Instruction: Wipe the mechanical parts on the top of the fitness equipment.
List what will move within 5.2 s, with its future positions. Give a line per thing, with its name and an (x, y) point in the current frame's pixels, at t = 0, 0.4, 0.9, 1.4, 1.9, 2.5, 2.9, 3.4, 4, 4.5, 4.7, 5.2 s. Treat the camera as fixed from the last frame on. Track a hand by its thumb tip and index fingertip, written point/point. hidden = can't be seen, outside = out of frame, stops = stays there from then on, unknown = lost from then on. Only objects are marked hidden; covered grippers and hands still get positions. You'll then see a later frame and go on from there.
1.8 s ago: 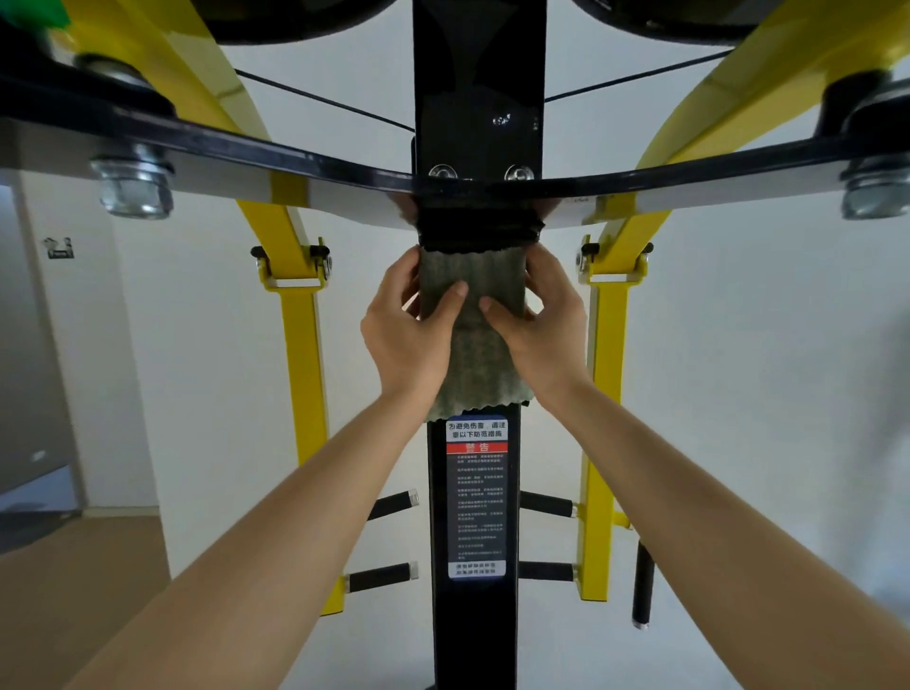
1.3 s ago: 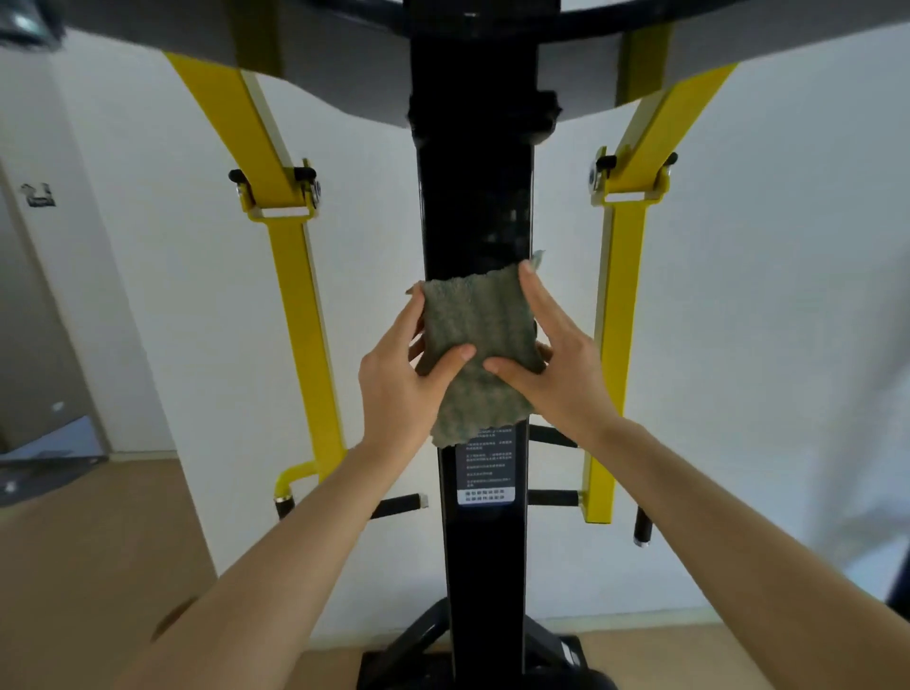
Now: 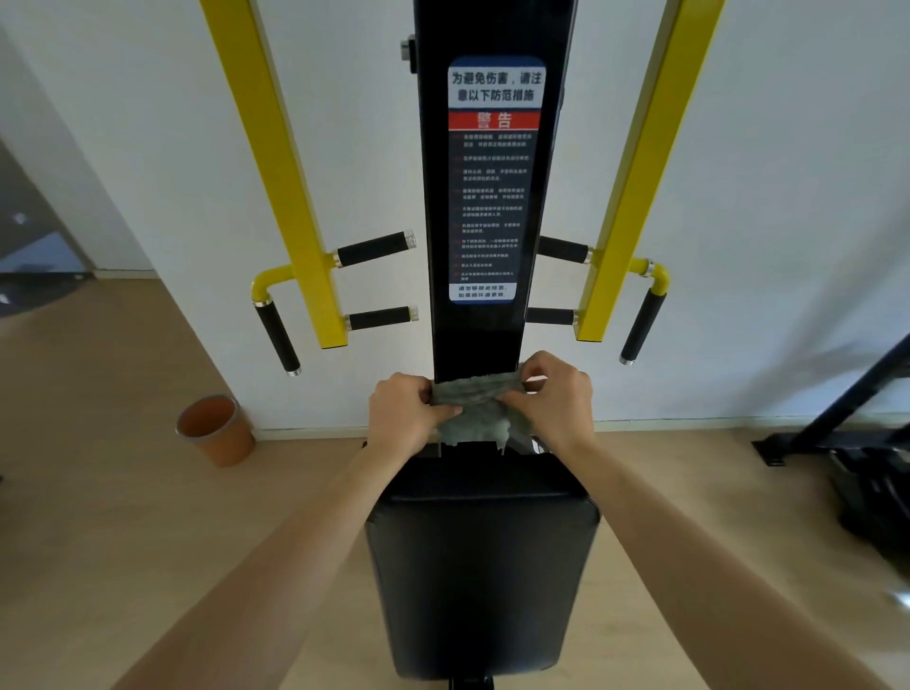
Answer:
gray-green cleaning cloth: (481, 410) (479, 410) (494, 281) (511, 42) outside hidden hidden hidden hidden hidden hidden hidden
left hand: (462, 405)/(441, 411) (460, 399)/(444, 401) (469, 246)/(445, 221) outside outside unknown
right hand: (502, 389)/(519, 383) (503, 398)/(514, 389) (533, 253)/(526, 246) outside outside unknown

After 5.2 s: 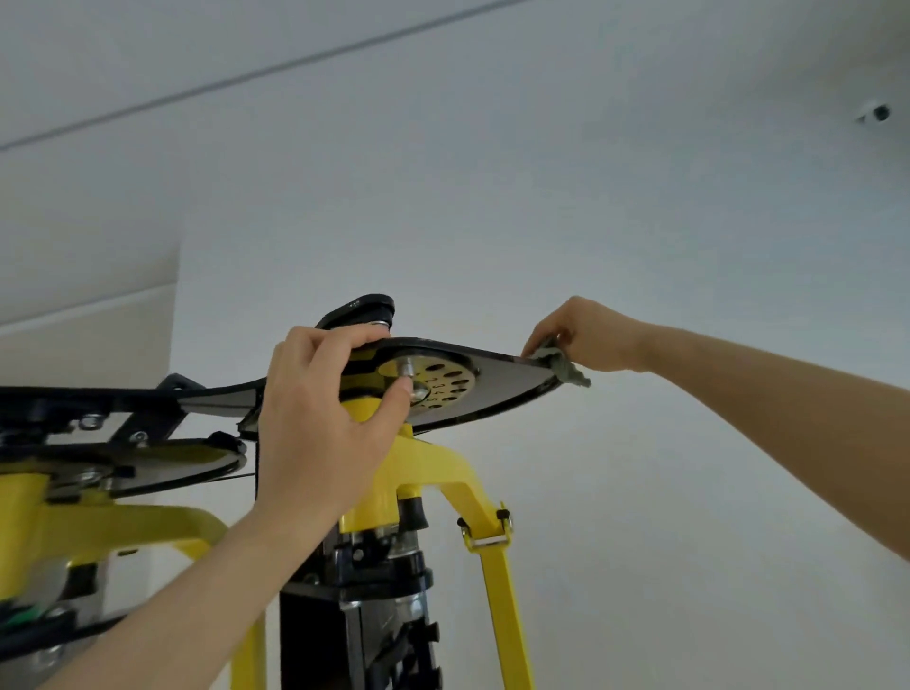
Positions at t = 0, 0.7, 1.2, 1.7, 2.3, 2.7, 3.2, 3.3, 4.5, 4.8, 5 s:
gray-green cleaning cloth: (560, 364) (475, 351) (561, 375) (539, 455) (503, 387) (505, 374) (493, 407) (491, 412) (392, 472) (398, 503) (374, 481)
left hand: (406, 380)/(386, 333) (417, 369)/(388, 343) (415, 370)/(389, 345) (418, 370)/(392, 351) (413, 373)/(383, 356) (419, 371)/(385, 355) (414, 370)/(381, 354) (414, 373)/(382, 355) (317, 470)/(324, 429) (384, 541)/(380, 512) (335, 485)/(329, 486)
right hand: (580, 342)/(529, 360) (481, 342)/(462, 331) (582, 383)/(572, 364) (555, 464)/(544, 453) (493, 374)/(492, 375) (490, 373)/(489, 374) unknown

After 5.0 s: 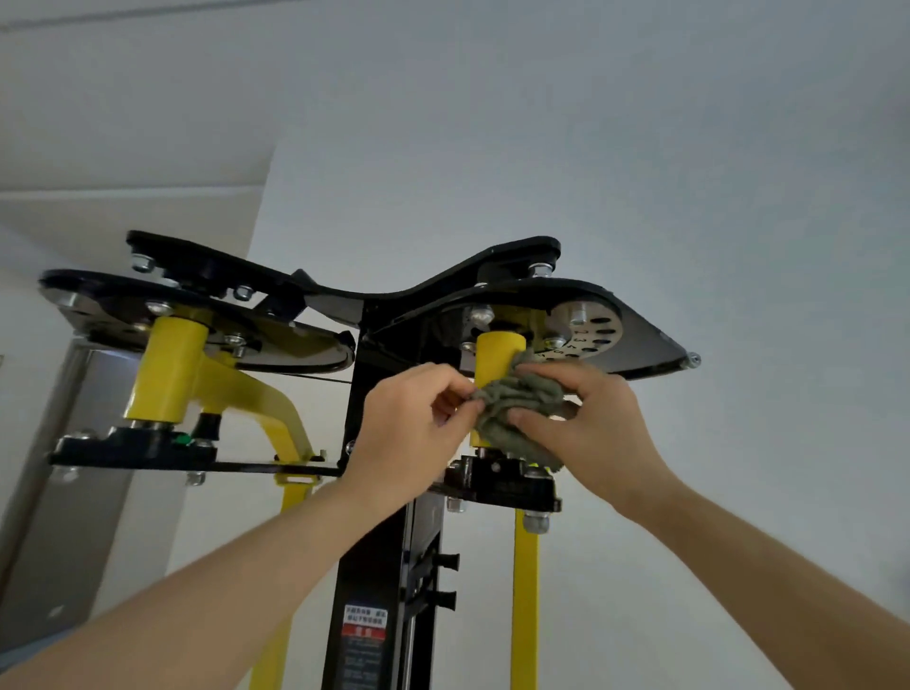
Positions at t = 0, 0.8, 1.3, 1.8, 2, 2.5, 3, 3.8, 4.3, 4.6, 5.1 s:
gray-green cleaning cloth: (518, 408) (484, 417) (438, 482) (381, 476) (376, 466) (358, 460) (300, 456) (361, 461) (352, 471) (361, 458) (339, 474)
left hand: (479, 402)/(474, 402) (486, 425)/(476, 400) (429, 471)/(433, 473) (367, 460)/(354, 469) (351, 452)/(350, 459) (319, 444)/(347, 455) (281, 446)/(264, 450) (334, 461)/(364, 459) (315, 470)/(336, 467) (333, 458)/(349, 463) (329, 473)/(326, 473)
right hand: (511, 413)/(512, 368) (503, 436)/(481, 406) (440, 473)/(433, 477) (398, 465)/(409, 472) (400, 453)/(403, 469) (392, 455)/(386, 462) (332, 459)/(326, 460) (390, 463)/(365, 456) (393, 469)/(374, 462) (389, 466)/(374, 461) (350, 474)/(349, 473)

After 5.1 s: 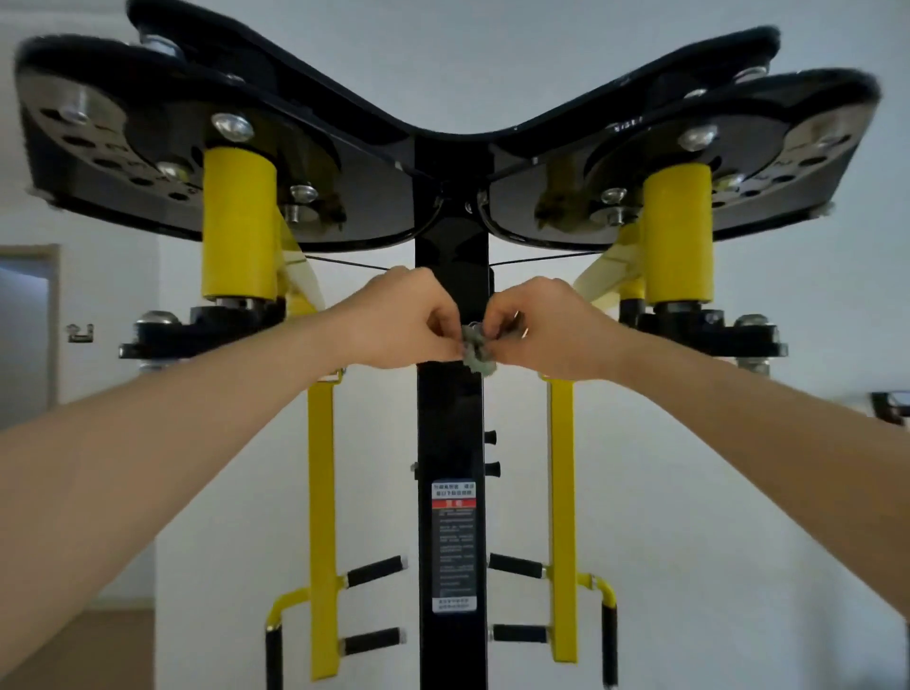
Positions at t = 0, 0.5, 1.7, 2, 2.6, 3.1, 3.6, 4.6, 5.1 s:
gray-green cleaning cloth: (476, 349) (456, 448) (481, 377) (450, 380) (472, 378) (476, 392) (500, 377) (533, 394) (481, 376)
left hand: (468, 348)/(459, 349) (440, 437)/(453, 430) (420, 426)/(417, 414) (418, 428)/(417, 422) (420, 446)/(416, 430) stops
right hand: (487, 348)/(487, 346) (454, 451)/(452, 432) (492, 365)/(490, 353) (444, 383)/(452, 385) (464, 373)/(473, 377) (457, 395)/(466, 393) (525, 356)/(510, 362) (548, 376)/(536, 374) (479, 372)/(480, 372)

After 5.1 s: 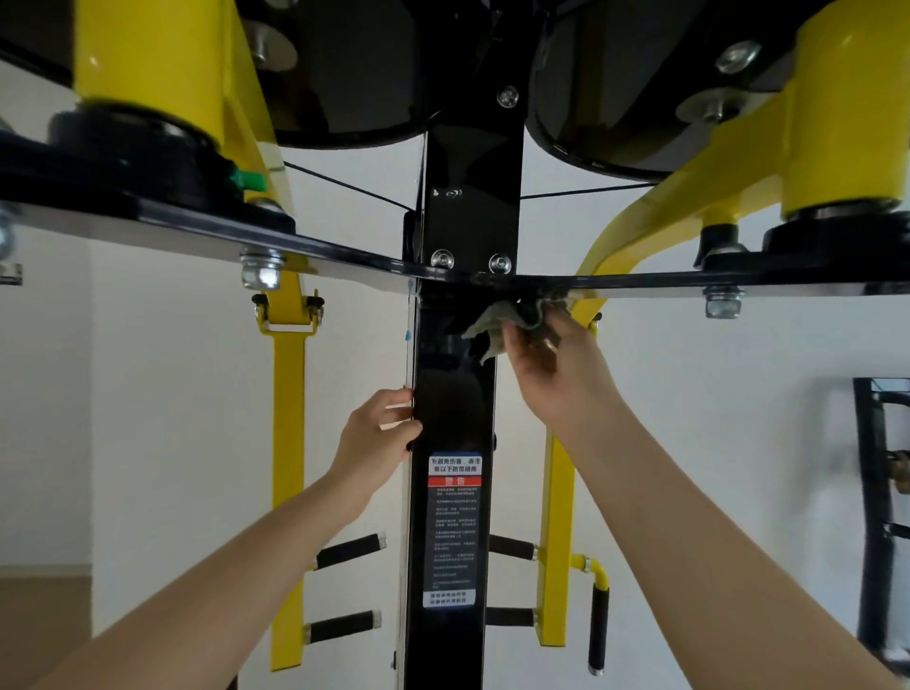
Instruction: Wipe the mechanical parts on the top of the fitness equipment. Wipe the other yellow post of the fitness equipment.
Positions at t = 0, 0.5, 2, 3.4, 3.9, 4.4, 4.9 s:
gray-green cleaning cloth: (509, 322) (570, 369) outside (720, 213) (686, 223) (673, 234) (640, 256)
left hand: (422, 417)/(415, 392) (430, 439)/(431, 407) outside (799, 214)/(783, 146) (729, 236)/(728, 172) (713, 235)/(708, 171) (670, 259)/(656, 212)
right hand: (507, 316)/(508, 317) (586, 342)/(559, 333) outside (690, 214)/(669, 184) (659, 251)/(652, 202) (661, 258)/(635, 218) (639, 286)/(603, 255)

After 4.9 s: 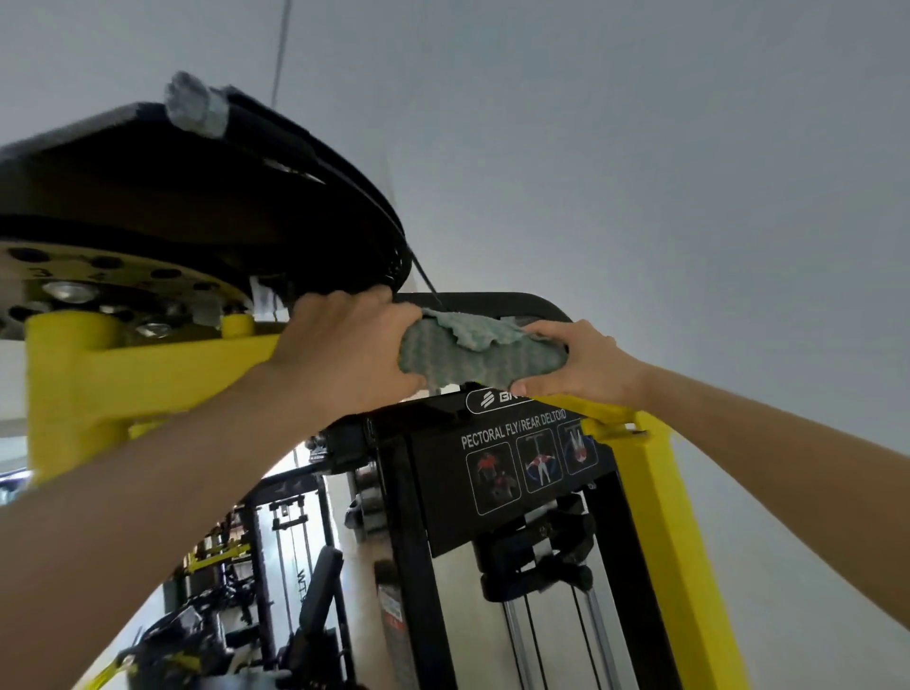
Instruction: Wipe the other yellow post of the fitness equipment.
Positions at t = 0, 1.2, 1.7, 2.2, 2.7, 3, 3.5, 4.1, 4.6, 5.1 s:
gray-green cleaning cloth: (476, 351) (553, 361) (600, 375) (553, 364) (449, 337) (398, 348) (348, 367) (428, 352) (555, 371) (608, 381)
left hand: (440, 370)/(417, 317) (534, 354)/(544, 323) (581, 387)/(589, 359) (548, 368)/(515, 341) (436, 331)/(403, 313) (371, 350)/(340, 314) (252, 426)/(246, 363) (382, 390)/(370, 334) (547, 356)/(524, 326) (599, 350)/(590, 348)
right hand: (507, 385)/(506, 340) (557, 354)/(534, 343) (620, 361)/(609, 355) (560, 392)/(536, 359) (459, 369)/(436, 319) (417, 387)/(391, 316) (391, 376)/(362, 316) (457, 379)/(441, 319) (567, 413)/(554, 366) (629, 388)/(614, 380)

